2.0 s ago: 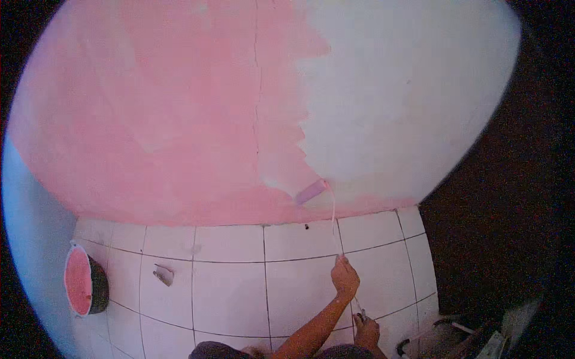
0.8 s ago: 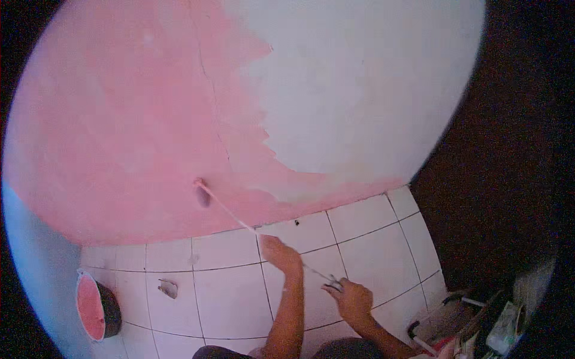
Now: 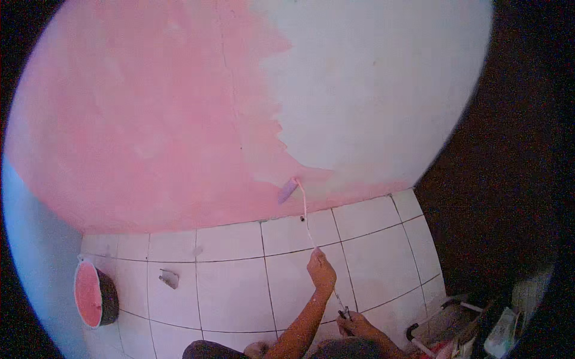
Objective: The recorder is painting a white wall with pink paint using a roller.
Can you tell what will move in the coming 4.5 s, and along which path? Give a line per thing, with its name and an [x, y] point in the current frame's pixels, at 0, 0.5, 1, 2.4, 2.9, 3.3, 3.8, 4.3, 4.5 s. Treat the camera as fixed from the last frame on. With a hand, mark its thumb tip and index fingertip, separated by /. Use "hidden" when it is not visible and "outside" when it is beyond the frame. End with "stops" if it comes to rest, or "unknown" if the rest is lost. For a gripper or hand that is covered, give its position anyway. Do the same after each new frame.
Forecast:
long-handled paint roller: [311, 237] [278, 229] [308, 233] [333, 232] [334, 230] [140, 149] [82, 283] [137, 292] [162, 290]
bucket of pink paint: [95, 293] [95, 293] [95, 293] [95, 293] [95, 293] [95, 293] [95, 293] [107, 297] [123, 298]
left hand: [319, 252]/[322, 257] [296, 245]/[299, 249] [319, 248]/[321, 254] [340, 245]/[342, 253] [335, 242]/[340, 246] [149, 158]/[171, 161] [95, 279]/[99, 281] [178, 294]/[172, 293] [209, 293]/[207, 294]
right hand: [338, 319]/[343, 327] [321, 307]/[327, 312] [335, 311]/[343, 315] [354, 309]/[356, 326] [362, 310]/[364, 326] [294, 236]/[300, 227] [127, 299]/[125, 289] [170, 297]/[171, 292] [207, 299]/[209, 291]

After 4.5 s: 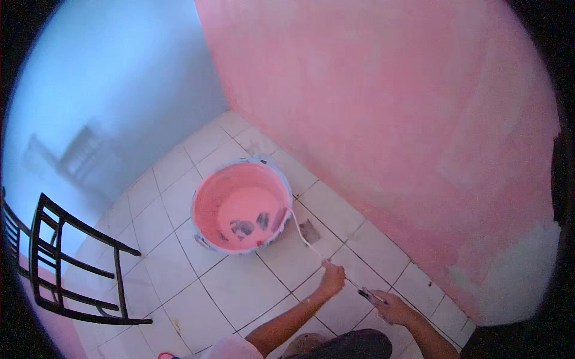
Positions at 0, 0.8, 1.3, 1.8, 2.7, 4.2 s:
long-handled paint roller: [310, 246] [297, 249] [372, 253] [448, 297] [446, 276] [437, 289]
bucket of pink paint: [243, 206] [257, 214] stops
left hand: [338, 277]/[335, 276] [310, 247]/[316, 253] [391, 278]/[393, 288] [445, 318]/[430, 328] [437, 302]/[439, 292] [431, 307]/[426, 306]
right hand: [371, 301]/[369, 292] [335, 281]/[330, 275] [404, 345]/[399, 332] [380, 355]/[385, 353] [404, 352]/[401, 353] [393, 351]/[393, 350]

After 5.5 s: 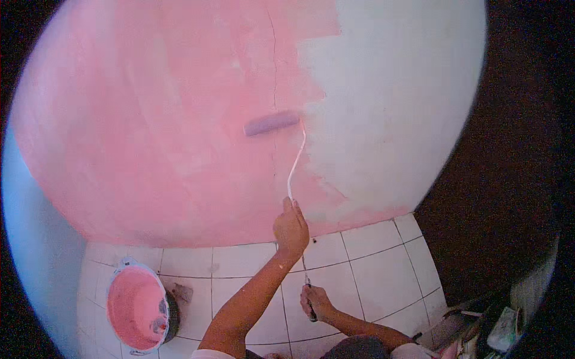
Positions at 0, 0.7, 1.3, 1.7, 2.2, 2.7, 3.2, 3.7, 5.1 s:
long-handled paint roller: [289, 188] [272, 116] [273, 124] [285, 177] [253, 100] [270, 128] [295, 174] [263, 173] [315, 169]
left hand: [298, 212]/[292, 208] [285, 133]/[282, 137] [284, 142]/[277, 148] [294, 188]/[283, 187] [265, 107]/[262, 117] [289, 139]/[289, 148] [314, 191]/[311, 195] [281, 187]/[285, 200] [330, 193]/[325, 191]
right hand: [306, 291]/[309, 306] [309, 265]/[313, 284] [296, 293]/[296, 318] [302, 308]/[300, 326] [303, 257]/[310, 276] [342, 257]/[346, 272] [345, 297]/[350, 310] [327, 302]/[340, 313] [332, 303]/[334, 312]

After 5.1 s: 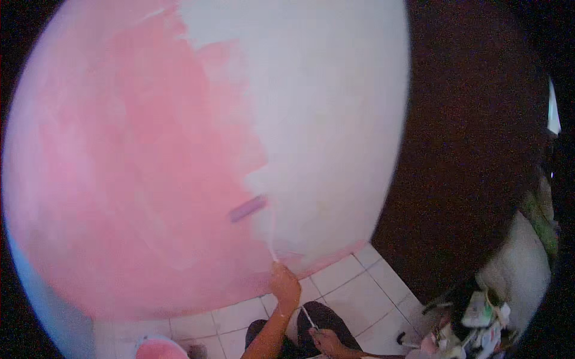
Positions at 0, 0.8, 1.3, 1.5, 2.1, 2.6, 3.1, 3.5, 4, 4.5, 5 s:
long-handled paint roller: [272, 251] [318, 230] [300, 241] [288, 242] [289, 253] [275, 225] [275, 229] [283, 250] [286, 273] [284, 265] [284, 261]
left hand: [285, 268]/[282, 266] [316, 246]/[314, 239] [304, 259]/[304, 259] [295, 255]/[295, 260] [298, 262]/[298, 265] [289, 242]/[290, 246] [286, 244]/[287, 250] [291, 259]/[291, 265] [294, 281]/[293, 287] [292, 275]/[292, 282] [292, 271]/[292, 277]
right hand: [308, 333]/[313, 338] [326, 327]/[324, 333] [317, 339]/[310, 338] [320, 336]/[317, 347] [325, 331]/[328, 340] [318, 320]/[323, 331] [317, 323]/[321, 337] [318, 335]/[319, 344] [317, 347]/[316, 354] [321, 344]/[314, 349] [320, 339]/[318, 349]

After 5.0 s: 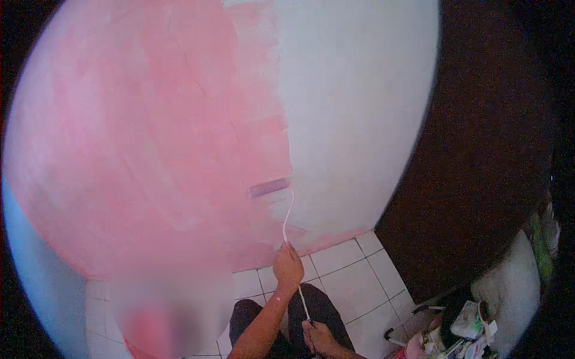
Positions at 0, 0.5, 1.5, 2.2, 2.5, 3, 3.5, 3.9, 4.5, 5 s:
long-handled paint roller: [285, 233] [249, 250] [171, 339] [164, 340] [168, 345] [165, 346] [170, 349] stops
left hand: [291, 245]/[291, 252] [258, 258]/[261, 262] [196, 354]/[199, 355] [194, 354]/[198, 355] [196, 354]/[199, 355] [194, 353]/[197, 353] [195, 354]/[199, 354] [196, 355]/[200, 355] stops
right hand: [308, 321]/[305, 332] [300, 328]/[304, 340] [183, 332]/[186, 332] [182, 338]/[187, 337] [184, 340]/[187, 339] [177, 344]/[180, 342] [182, 351]/[184, 348] [185, 349]/[185, 347] [188, 350]/[192, 350] [195, 349]/[197, 348]

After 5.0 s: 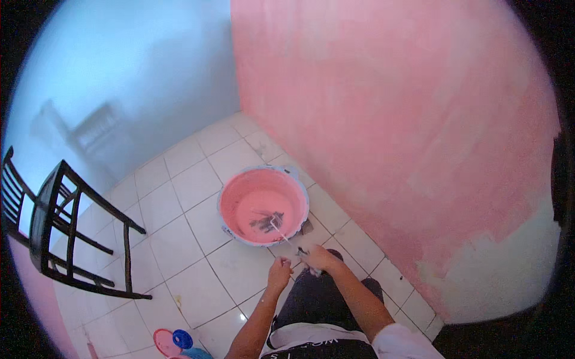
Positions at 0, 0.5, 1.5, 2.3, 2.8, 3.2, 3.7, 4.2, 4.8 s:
long-handled paint roller: [283, 236] [381, 218] [543, 214] [524, 225] [475, 276] [542, 223] [469, 278] [474, 279] [493, 256]
left hand: [288, 261]/[288, 263] [351, 255]/[352, 258] [443, 282]/[441, 284] [444, 274]/[441, 276] [430, 273]/[427, 275] [427, 268]/[425, 271] [429, 279]/[426, 280] [474, 296]/[473, 288] [491, 275]/[489, 269]
right hand: [302, 258]/[302, 259] [371, 315]/[380, 300] [492, 291]/[509, 277] [467, 289]/[484, 281] [429, 328]/[442, 320] [491, 278]/[508, 271] [423, 321]/[430, 319] [418, 334]/[414, 332] [441, 319]/[432, 321]

